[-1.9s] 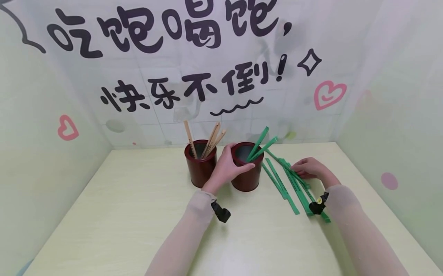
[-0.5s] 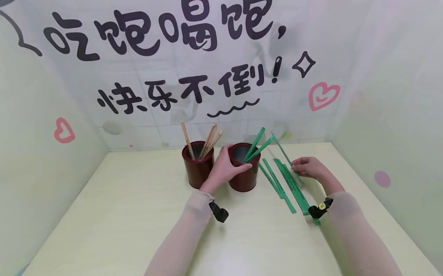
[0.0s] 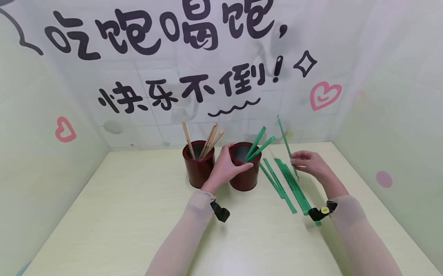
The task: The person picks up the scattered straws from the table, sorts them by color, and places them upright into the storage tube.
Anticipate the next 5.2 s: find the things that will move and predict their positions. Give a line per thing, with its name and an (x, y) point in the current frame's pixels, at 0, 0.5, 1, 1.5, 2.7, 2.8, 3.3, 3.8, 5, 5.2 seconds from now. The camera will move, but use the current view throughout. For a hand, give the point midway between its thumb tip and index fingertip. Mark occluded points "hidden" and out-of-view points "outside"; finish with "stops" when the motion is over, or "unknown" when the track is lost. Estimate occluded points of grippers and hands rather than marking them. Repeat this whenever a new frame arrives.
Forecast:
green wrapped straw: (288, 147) (290, 135) (280, 119) (266, 120) hidden hidden hidden hidden hidden hidden
right hand: (284, 159) (284, 151) (271, 139) (255, 137) (269, 147) (272, 149) (283, 156) (282, 171) (273, 187) (274, 182)

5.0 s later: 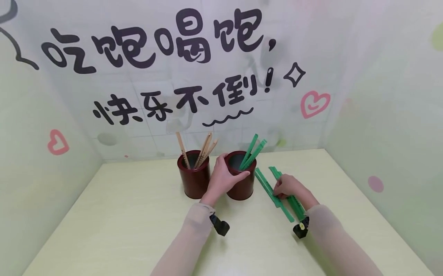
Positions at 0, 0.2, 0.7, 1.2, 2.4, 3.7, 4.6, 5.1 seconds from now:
green wrapped straw: (275, 194) (275, 189) (279, 170) (283, 152) (268, 136) hidden hidden hidden
right hand: (268, 194) (269, 189) (274, 172) (276, 157) (257, 145) (280, 157) (288, 172) (290, 186)

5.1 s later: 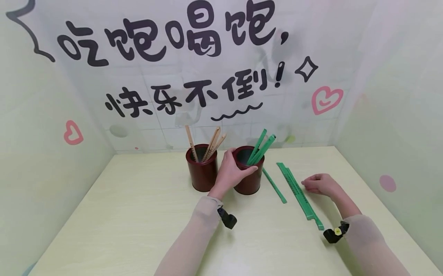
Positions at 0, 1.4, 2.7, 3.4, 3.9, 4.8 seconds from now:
green wrapped straw: (305, 198) (303, 193) (298, 153) (289, 136) (283, 133) hidden
right hand: (298, 183) (296, 192) (292, 152) (282, 137) (274, 136) (275, 149)

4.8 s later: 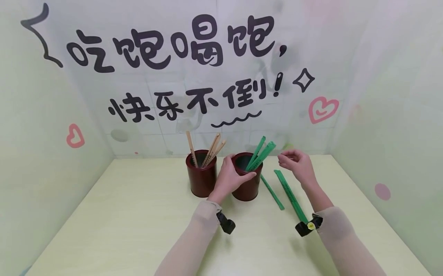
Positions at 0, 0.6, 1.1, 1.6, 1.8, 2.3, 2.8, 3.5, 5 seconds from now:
green wrapped straw: (293, 197) (293, 197) (293, 197) (293, 197) (293, 197) (292, 196) (293, 196) (293, 191) (299, 158)
right hand: (274, 155) (284, 166) (286, 178) (286, 192) (286, 194) (285, 195) (285, 195) (284, 188) (290, 158)

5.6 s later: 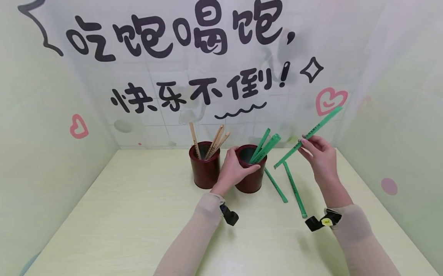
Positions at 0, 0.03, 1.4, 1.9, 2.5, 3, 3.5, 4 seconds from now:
green wrapped straw: (294, 189) (294, 189) (294, 191) (302, 148) (294, 133) (272, 147) (266, 154) hidden
right hand: (296, 138) (295, 137) (286, 191) (291, 152) (276, 138) (265, 149) (263, 160) (265, 171)

